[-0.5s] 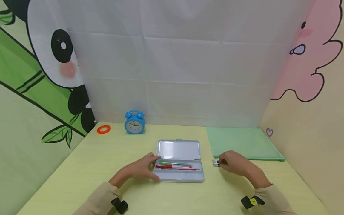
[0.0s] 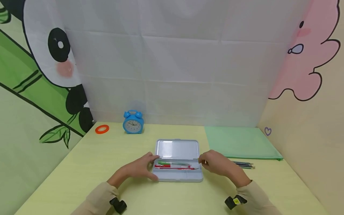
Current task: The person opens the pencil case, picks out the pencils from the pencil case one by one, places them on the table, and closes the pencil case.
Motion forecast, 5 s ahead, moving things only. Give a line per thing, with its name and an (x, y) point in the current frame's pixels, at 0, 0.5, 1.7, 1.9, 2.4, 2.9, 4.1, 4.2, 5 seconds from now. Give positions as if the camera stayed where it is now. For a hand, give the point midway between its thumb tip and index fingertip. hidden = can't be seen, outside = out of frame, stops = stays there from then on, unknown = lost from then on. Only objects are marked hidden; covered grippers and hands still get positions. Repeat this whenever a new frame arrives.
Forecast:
red pencil: (176, 168) (176, 168) (177, 166) (177, 164) (193, 160) (215, 159) (234, 169) stops
right hand: (196, 164) (187, 167) (183, 165) (184, 164) (200, 161) (220, 162) (239, 168) (239, 168) (235, 167)

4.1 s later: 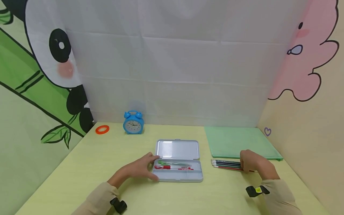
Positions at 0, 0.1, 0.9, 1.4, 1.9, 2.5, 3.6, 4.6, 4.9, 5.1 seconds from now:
left hand: (155, 166) (155, 167) (155, 167) (155, 166) (155, 166) (156, 166) (155, 165) (152, 159) stops
right hand: (239, 168) (239, 168) (235, 167) (235, 167) (230, 165) (201, 156) (196, 151) (193, 151) (192, 162) (191, 167)

